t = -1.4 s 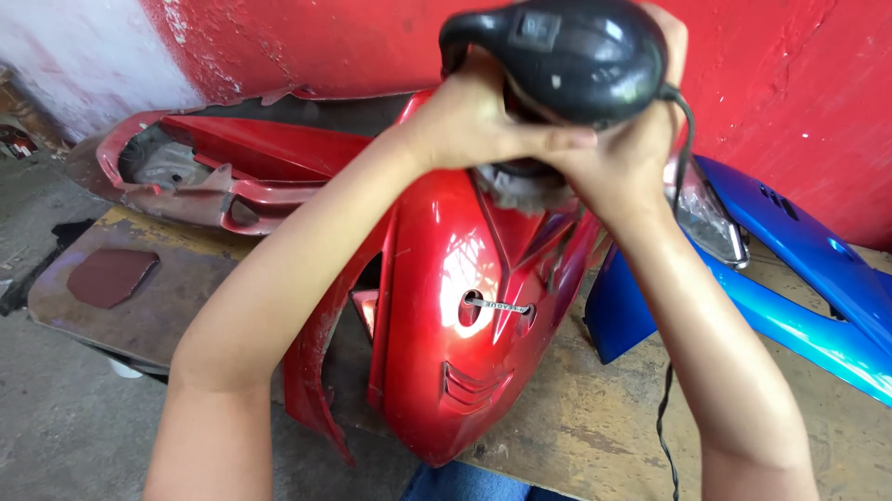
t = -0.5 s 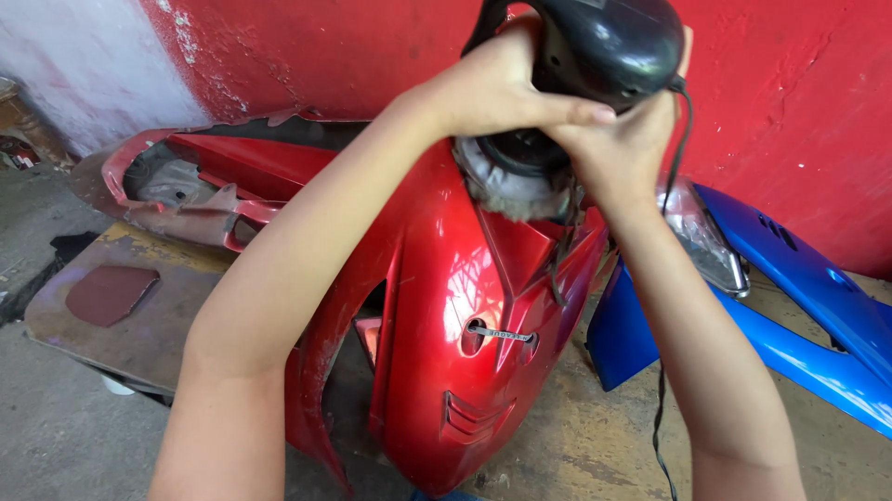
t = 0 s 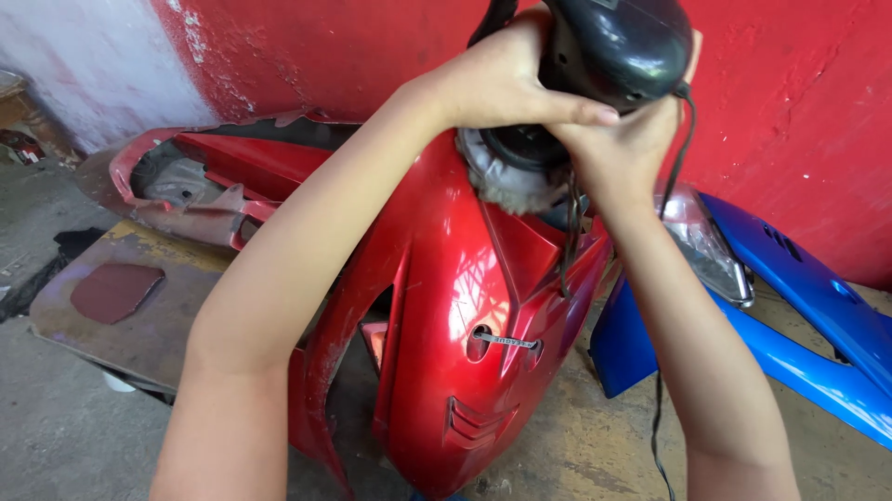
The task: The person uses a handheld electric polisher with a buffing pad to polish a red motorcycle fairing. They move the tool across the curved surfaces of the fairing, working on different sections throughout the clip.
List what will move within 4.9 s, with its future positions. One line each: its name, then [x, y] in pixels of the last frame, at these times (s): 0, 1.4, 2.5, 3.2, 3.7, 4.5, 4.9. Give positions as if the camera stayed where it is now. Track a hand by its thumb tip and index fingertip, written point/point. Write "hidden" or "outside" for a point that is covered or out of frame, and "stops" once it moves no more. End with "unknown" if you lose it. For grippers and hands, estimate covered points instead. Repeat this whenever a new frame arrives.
black electric polisher with buffing pad: [578, 84] [488, 102] [567, 185] [597, 252] [641, 284] [660, 325] [663, 358]
left hand: [601, 127]/[603, 39] [518, 158]/[523, 76] [582, 258]/[596, 128] [611, 326]/[641, 233] [652, 349]/[685, 264] [669, 388]/[720, 315] [675, 412]/[723, 354]
right hand: [538, 93]/[593, 40] [455, 134]/[505, 64] [531, 212]/[646, 145] [566, 269]/[638, 207] [601, 285]/[709, 259] [633, 332]/[727, 290] [634, 348]/[720, 324]

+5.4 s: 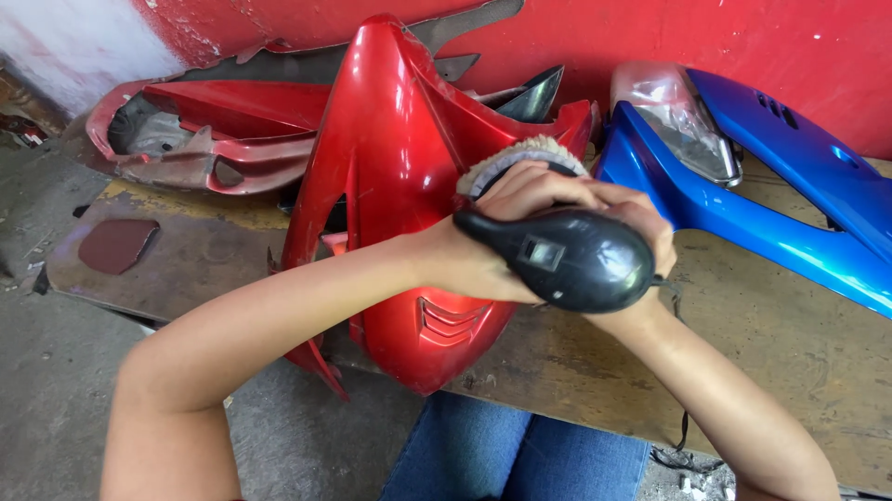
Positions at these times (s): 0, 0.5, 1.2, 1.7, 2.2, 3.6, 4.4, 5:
black electric polisher with buffing pad: [555, 234] [579, 237] [603, 166] [634, 138] [647, 96] [695, 141] [689, 199] [677, 206]
left hand: [563, 296]/[588, 207] [581, 296]/[604, 202] [606, 246]/[637, 137] [629, 221]/[651, 132] [670, 153]/[691, 72] [701, 191]/[706, 139] [714, 246]/[742, 185] [686, 256]/[713, 198]
right hand: [538, 242]/[606, 205] [544, 262]/[621, 216] [578, 163]/[633, 122] [607, 146]/[596, 109] [614, 124]/[685, 73] [655, 151]/[759, 122] [666, 217]/[731, 179] [652, 227]/[732, 190]

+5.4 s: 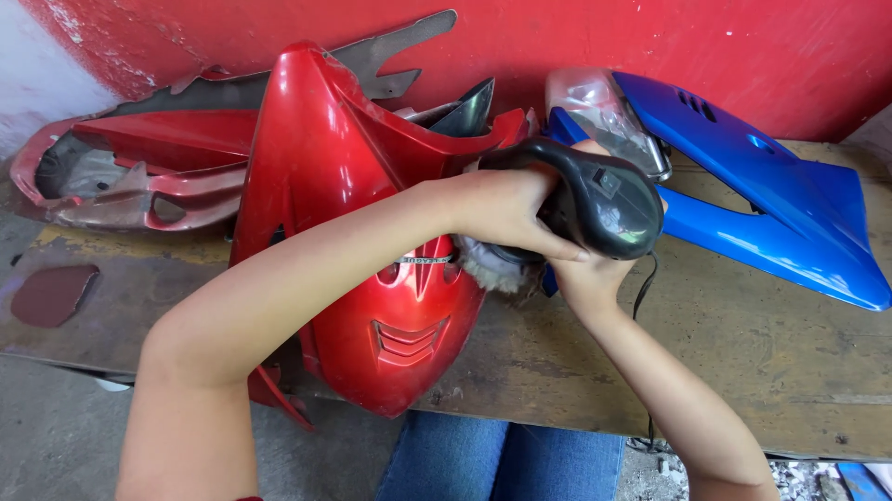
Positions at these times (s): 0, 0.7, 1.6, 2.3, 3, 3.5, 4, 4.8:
black electric polisher with buffing pad: [564, 209] [526, 218] [479, 235] [465, 252] [456, 241] [448, 232] [496, 231] [550, 246]
left hand: [575, 264]/[593, 206] [527, 277]/[540, 217] [483, 301]/[508, 226] [477, 310]/[500, 235] [467, 309]/[503, 220] [463, 300]/[496, 212] [507, 301]/[546, 215] [558, 305]/[588, 235]
right hand: [540, 225]/[608, 180] [486, 223]/[517, 178] [493, 250]/[521, 200] [463, 256]/[476, 219] [488, 226]/[515, 166] [459, 222]/[500, 180] [522, 232]/[550, 197] [537, 266]/[560, 236]

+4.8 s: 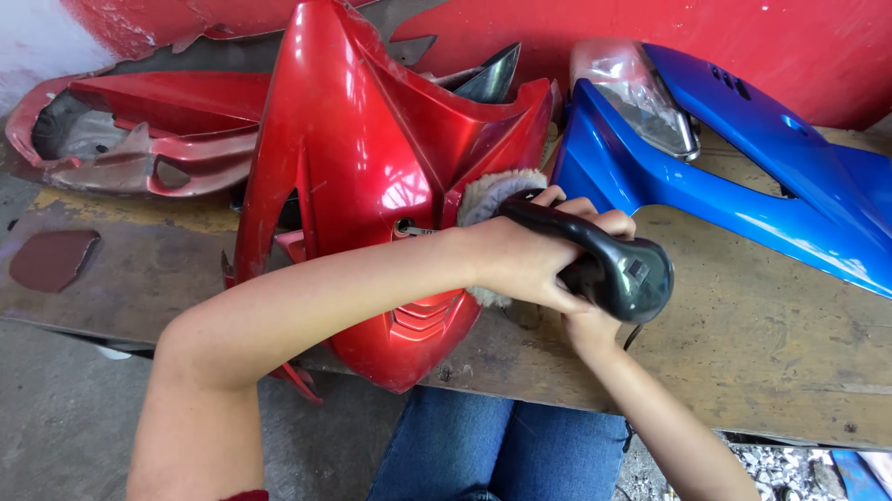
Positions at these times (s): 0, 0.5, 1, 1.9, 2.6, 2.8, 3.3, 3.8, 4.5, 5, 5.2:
black electric polisher with buffing pad: [574, 250] [592, 246] [605, 255] [584, 249] [562, 239] [540, 250] [479, 310] [439, 332] [431, 365] [399, 379] [383, 387]
left hand: [583, 316]/[620, 244] [608, 304]/[648, 233] [617, 311]/[650, 243] [596, 315]/[631, 239] [574, 313]/[609, 235] [561, 334]/[593, 256] [496, 387]/[528, 316] [447, 413]/[473, 330] [462, 450]/[465, 390] [414, 453]/[420, 412] [384, 452]/[386, 422]
right hand: [557, 269]/[583, 239] [583, 269]/[608, 243] [588, 283]/[620, 256] [572, 269]/[602, 239] [547, 264]/[566, 236] [543, 273]/[558, 248] [486, 299]/[549, 292] [442, 310]/[466, 270] [484, 344]/[465, 299] [457, 361]/[426, 319] [447, 369]/[415, 333]

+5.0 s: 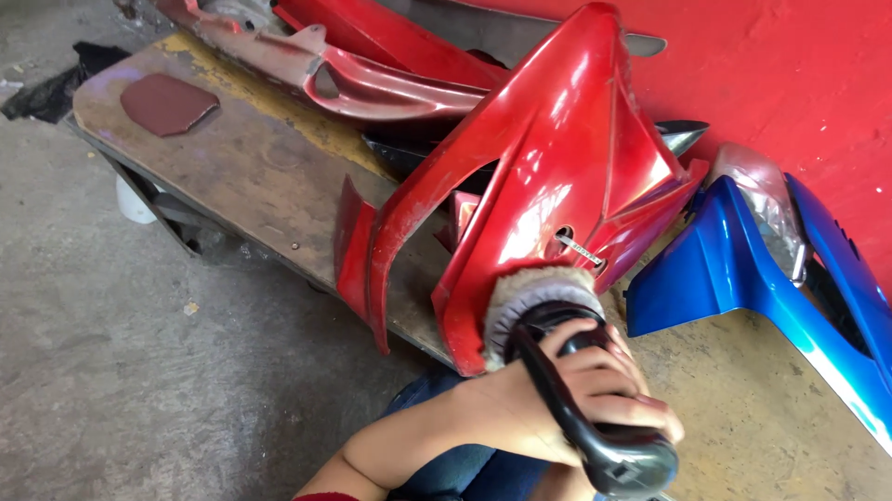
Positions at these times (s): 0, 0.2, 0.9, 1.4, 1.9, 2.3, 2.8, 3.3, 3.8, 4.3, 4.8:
black electric polisher with buffing pad: [580, 379] [561, 380] [469, 356] [443, 356] [468, 376] [489, 389] [532, 412] [543, 410] [537, 406] [567, 405] [590, 400]
left hand: [624, 454]/[667, 422] [590, 442]/[623, 417] [486, 403]/[505, 396] [459, 401]/[476, 401] [481, 426]/[493, 430] [497, 448]/[537, 453] [561, 459]/[602, 462] [577, 458]/[605, 449] [573, 453]/[607, 450] [604, 450]/[636, 445] [635, 410]/[658, 402]
right hand: [621, 384]/[591, 333] [611, 388]/[577, 341] [500, 379]/[516, 370] [473, 380]/[492, 370] [496, 412]/[502, 404] [532, 433]/[541, 426] [612, 438]/[583, 404] [612, 439]/[611, 429] [604, 441]/[605, 415] [639, 447]/[630, 421] [660, 433]/[634, 390]

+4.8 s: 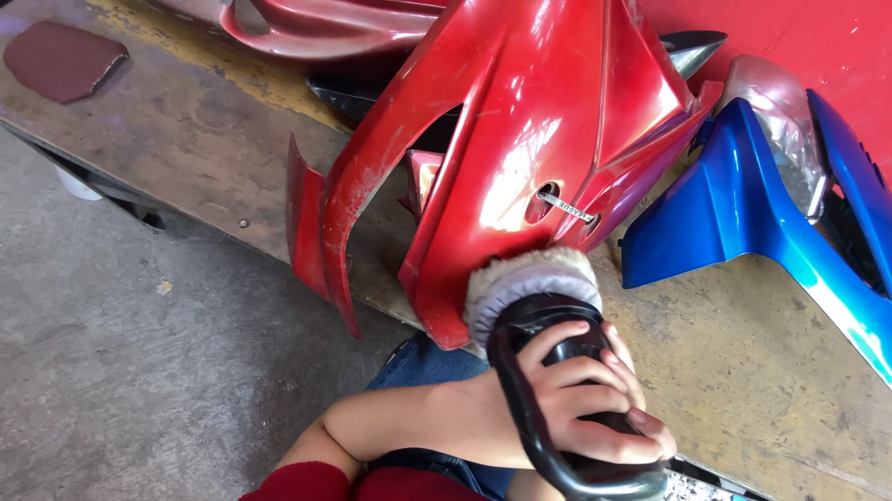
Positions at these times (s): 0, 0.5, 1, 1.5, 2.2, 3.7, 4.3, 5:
black electric polisher with buffing pad: [563, 376] [568, 359] [590, 354] [635, 350] [626, 358] [549, 392] [512, 398] [515, 403]
left hand: [606, 401]/[634, 390] [635, 422]/[696, 426] [650, 402]/[703, 398] [695, 419]/[745, 408] [698, 418]/[735, 407] [613, 432]/[641, 449] [545, 451]/[580, 474] [522, 475]/[554, 494]
right hand: [640, 398]/[613, 353] [645, 384]/[637, 350] [672, 382]/[638, 337] [683, 374]/[673, 335] [687, 386]/[679, 367] [617, 426]/[601, 407] [574, 461]/[571, 416] [601, 446]/[594, 419]

